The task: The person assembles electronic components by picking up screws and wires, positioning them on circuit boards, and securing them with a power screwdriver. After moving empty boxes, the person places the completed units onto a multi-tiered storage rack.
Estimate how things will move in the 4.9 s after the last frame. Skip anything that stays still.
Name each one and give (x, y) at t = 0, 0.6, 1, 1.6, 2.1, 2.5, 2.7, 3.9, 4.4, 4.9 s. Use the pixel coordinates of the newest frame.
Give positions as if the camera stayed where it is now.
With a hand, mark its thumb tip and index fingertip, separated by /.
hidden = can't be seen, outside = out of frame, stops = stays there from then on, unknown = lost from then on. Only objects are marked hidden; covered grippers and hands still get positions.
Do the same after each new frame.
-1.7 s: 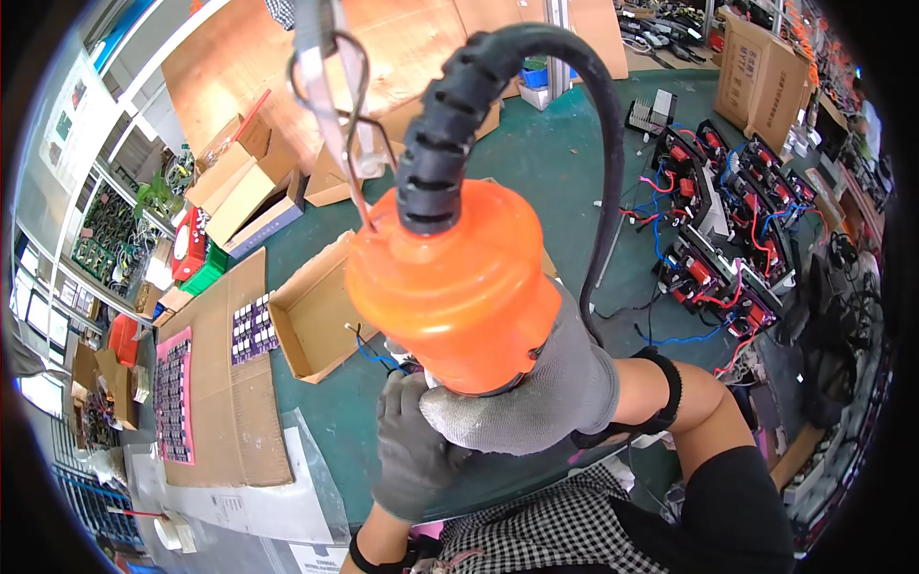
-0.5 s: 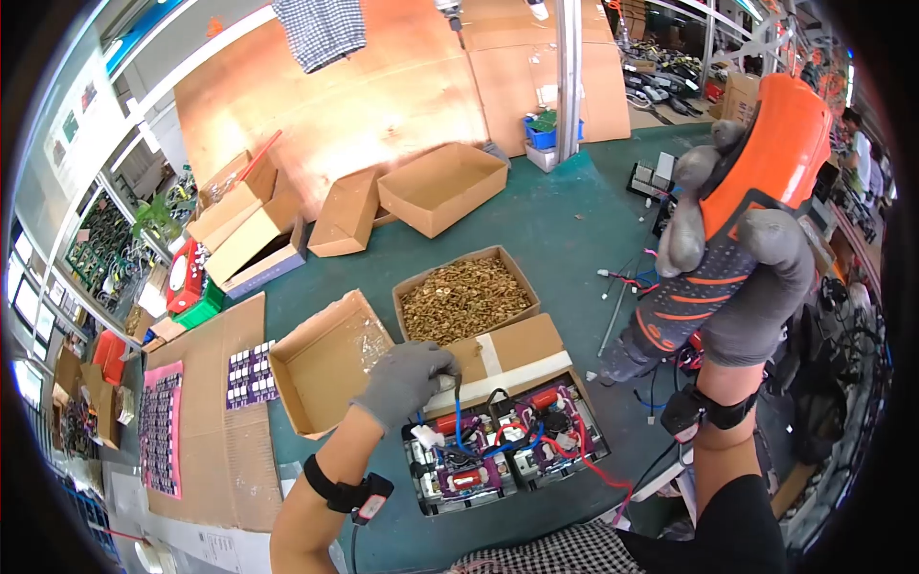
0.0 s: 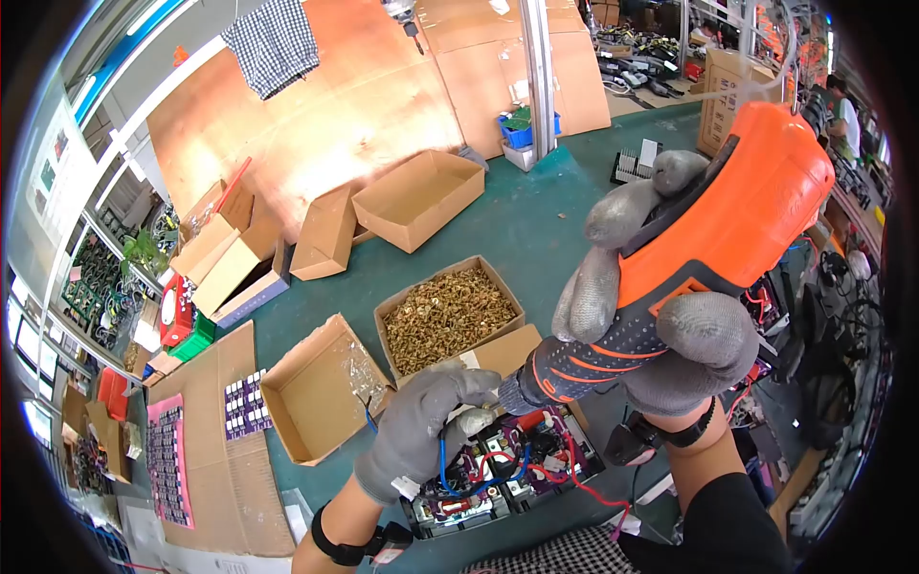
orange power screwdriver: (689, 261) (621, 299) (406, 379) (615, 432) (490, 201) (467, 118) (470, 135) (261, 99) stops
shallow cardboard box with silver metal scraps: (324, 387) (324, 387) (324, 387) (324, 387) (324, 387) (324, 387) (319, 386) (260, 177) stops
torn cardboard box with white scraps: (211, 230) (211, 230) (211, 230) (211, 230) (211, 230) (211, 230) (211, 230) (211, 230) (207, 228) (202, 210)
red-handled brush: (230, 188) (230, 188) (230, 188) (230, 188) (230, 188) (230, 188) (230, 188) (230, 188) (229, 208) (225, 194)
empty shallow cardboard box: hidden hidden hidden hidden hidden hidden hidden (226, 254) (224, 256) (215, 236)
left hand: (485, 416)/(491, 387) (490, 435)/(485, 399) (351, 399)/(347, 356) (228, 448)/(222, 427) (227, 349)/(228, 337) (264, 331)/(271, 325) (281, 354)/(284, 346) (205, 289)/(208, 293) (193, 279)/(192, 271) (181, 257)/(177, 252)
right hand: (680, 314)/(651, 150) (664, 338)/(627, 156) (607, 316)/(598, 154) (682, 271)/(662, 161) (572, 168)/(561, 122) (568, 150)/(590, 153) (582, 160)/(608, 202) (237, 204)/(250, 216) (251, 205)/(261, 208) (250, 200)/(250, 208)

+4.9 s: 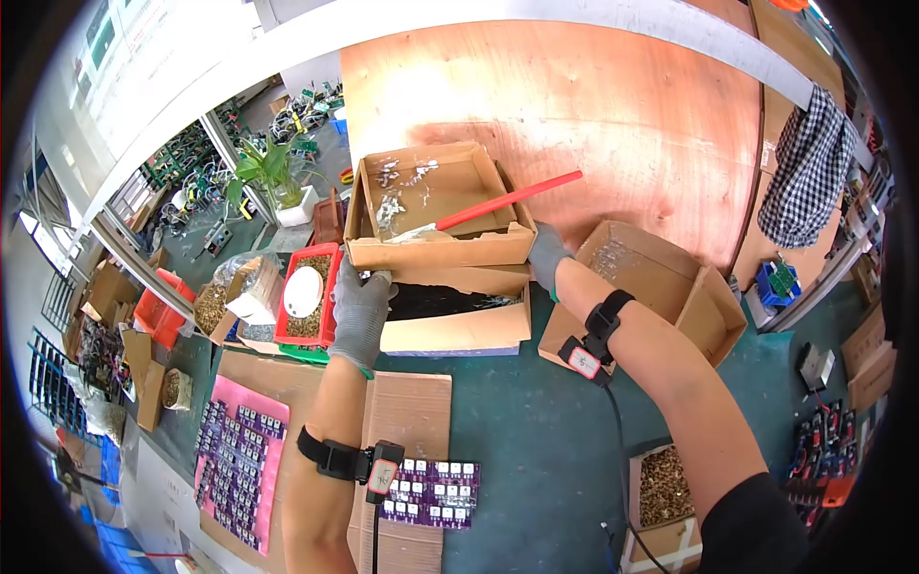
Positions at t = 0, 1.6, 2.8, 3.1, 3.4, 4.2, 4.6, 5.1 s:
torn cardboard box with white scraps: (438, 204) (626, 172) (667, 165) (643, 189) (540, 210) (423, 248) (445, 260) (430, 244)
red-handled brush: (495, 204) (680, 204) (706, 200) (672, 220) (602, 230) (474, 239) (499, 246) (492, 232)
empty shallow cardboard box: (445, 253) (617, 247) (660, 232) (640, 273) (542, 303) (453, 303) (481, 314) (525, 254)
cardboard box of black wires: (448, 309) (450, 276) (383, 317) (471, 557) outside (546, 554) stops
left hand: (382, 273)/(367, 251) (394, 243)/(385, 241) (283, 257)/(276, 249) (396, 505)/(388, 496) (475, 547)/(468, 543) (509, 509)/(501, 489) (395, 358)/(370, 326) (362, 337)/(358, 321)
right hand: (513, 218)/(501, 225) (672, 263)/(670, 252) (734, 235)/(718, 225) (709, 256)/(688, 247) (633, 246)/(621, 235) (504, 259)/(513, 244) (530, 258)/(534, 238) (528, 222)/(531, 193)

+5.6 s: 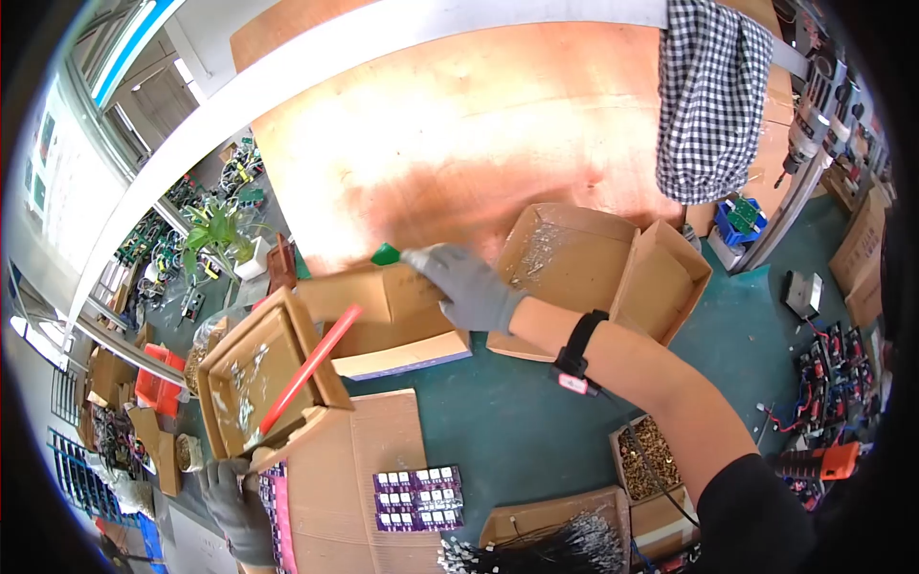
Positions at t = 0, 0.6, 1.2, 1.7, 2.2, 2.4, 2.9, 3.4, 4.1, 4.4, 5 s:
shallow cardboard box with silver metal scraps: (567, 263) (559, 268) (561, 265) (552, 196) (318, 292) stops
torn cardboard box with white scraps: (270, 376) (285, 352) (316, 306) (268, 358) (258, 388) (274, 370) (352, 240) (391, 239) (392, 251) stops
red-handled brush: (306, 373) (306, 338) (347, 264) (300, 321) (282, 351) (305, 335) (403, 208) (400, 193) (417, 166) stops
empty shallow cardboard box: (366, 304) (405, 301) (405, 301) (405, 301) (386, 312) (397, 289) (395, 308) stops
left hand: (256, 471)/(240, 473) (268, 457)/(252, 455) (280, 412)/(268, 397) (250, 462)/(236, 452) (248, 491)/(231, 483) (262, 476)/(244, 466) (311, 326)/(306, 310) (354, 326)/(349, 290) outside outside outside
right hand: (442, 293)/(406, 260) (547, 234)/(541, 232) (552, 307)/(550, 298) (595, 267)/(602, 256) (417, 373)/(411, 361) (451, 347)/(448, 341) (569, 368)/(570, 357) (678, 393)/(683, 381) outside unknown

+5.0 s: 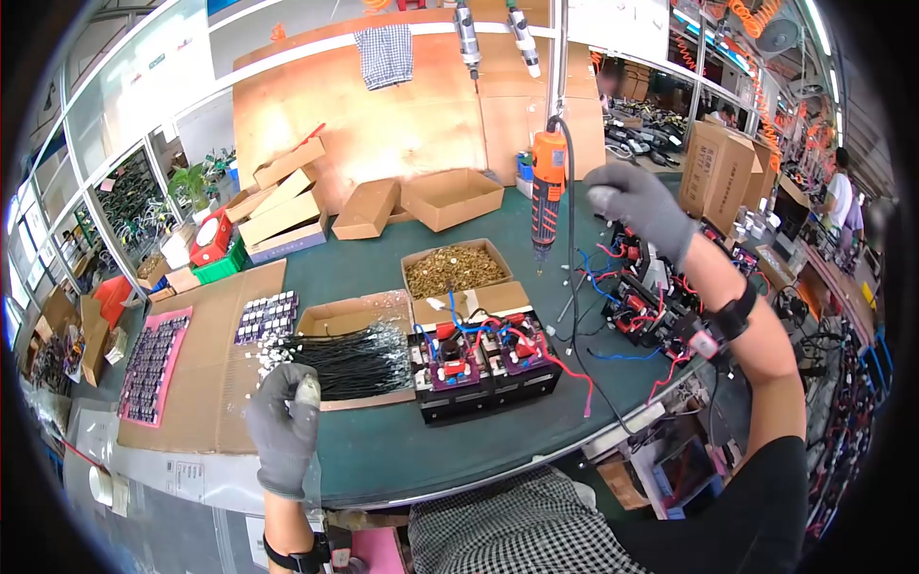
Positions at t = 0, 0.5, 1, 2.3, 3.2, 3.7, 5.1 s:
orange power screwdriver: (547, 189) (556, 180) (550, 145) (573, 191) (590, 190) (584, 201) (556, 235)
single black wire with white connector: hidden hidden hidden (356, 319) (370, 319) (462, 315) hidden
left hand: (312, 384)/(311, 382) (394, 307)/(387, 302) (427, 289)/(428, 284) (346, 335)/(348, 326) (342, 316)/(345, 314) (457, 320)/(448, 323) (474, 320)/(460, 317)
right hand: (590, 197)/(585, 189) (542, 207)/(567, 166) (565, 158)/(561, 133) (622, 177)/(605, 138) (645, 178)/(614, 136) (608, 241)/(583, 189) (542, 287)/(544, 233)

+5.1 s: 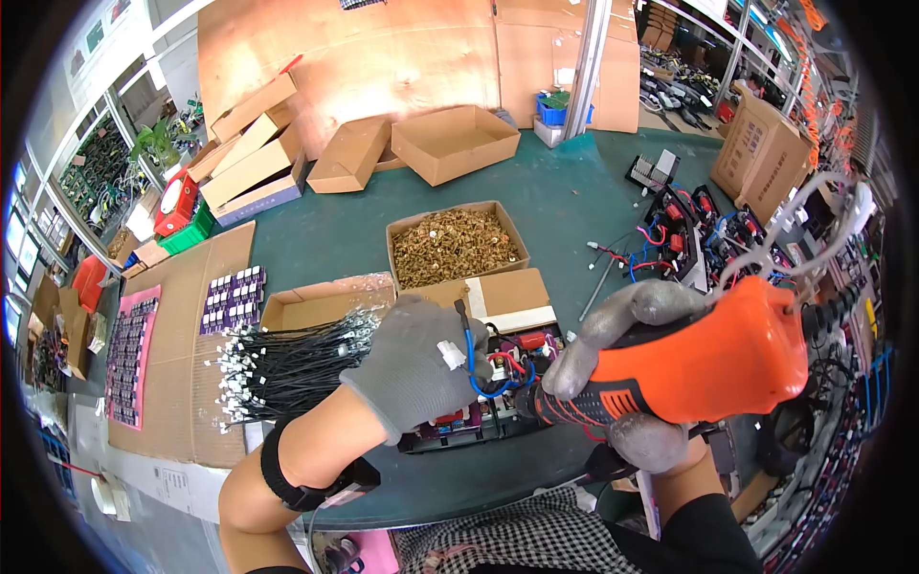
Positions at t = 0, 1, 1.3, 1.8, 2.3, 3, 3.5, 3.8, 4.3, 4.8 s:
orange power screwdriver: (675, 366) (591, 279) (698, 262) (690, 202) (753, 211) (765, 216) (776, 233) (777, 231) (760, 226) (726, 251)
left hand: (480, 365)/(460, 354) (506, 450)/(516, 388) (502, 450)/(513, 389) (422, 298)/(423, 287) (488, 325)/(510, 305) (487, 346)/(516, 326) (481, 344)/(513, 327) (478, 344)/(513, 327) (435, 332)/(438, 309) (472, 442)/(464, 425)
right hand: (613, 432)/(629, 303) (512, 367)/(522, 256) (606, 346)/(610, 202) (681, 219)/(664, 139) (766, 241)/(728, 129) (781, 264)/(738, 140) (780, 279)/(752, 152) (777, 286)/(750, 155) (747, 260)/(713, 157) (710, 289)/(678, 207)

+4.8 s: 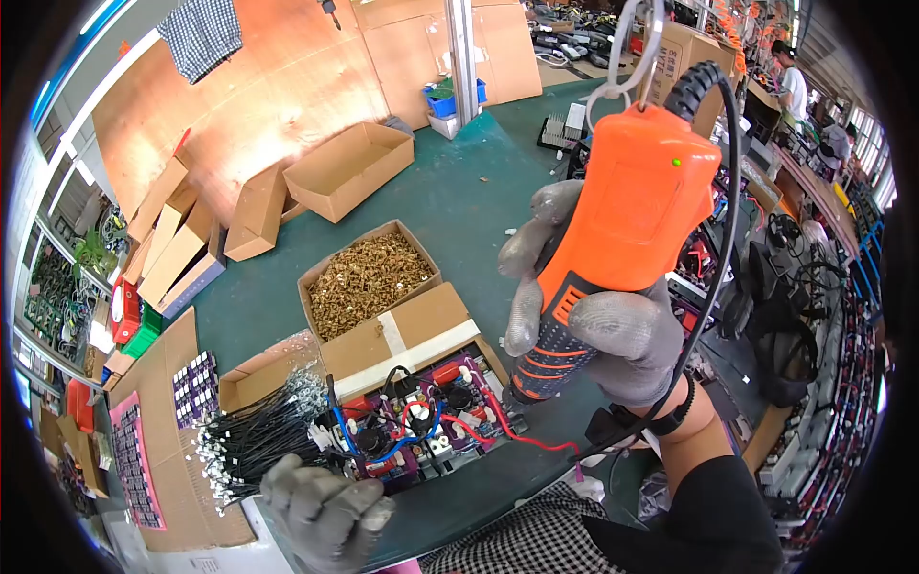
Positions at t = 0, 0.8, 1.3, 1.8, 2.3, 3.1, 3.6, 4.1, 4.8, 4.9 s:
orange power screwdriver: (610, 244) (621, 243) (594, 234) (535, 285) (606, 283) (605, 234) (539, 202) (513, 197) (401, 254) (396, 256)
left hand: (386, 501)/(369, 489) (459, 495)/(429, 464) (464, 490)/(431, 455) (469, 471)/(432, 431) (456, 476)/(433, 429) (464, 475)/(435, 432) (455, 469)/(436, 416) (453, 467)/(436, 419) (451, 468)/(437, 437) (449, 469)/(438, 439)
right hand: (581, 320)/(533, 197) (556, 332)/(531, 220) (520, 329)/(509, 228) (509, 408)/(493, 290) (501, 380)/(495, 265) (495, 315)/(479, 210) (474, 268)/(479, 175) (457, 275)/(453, 158) (377, 335)/(361, 228) (370, 336)/(360, 225)

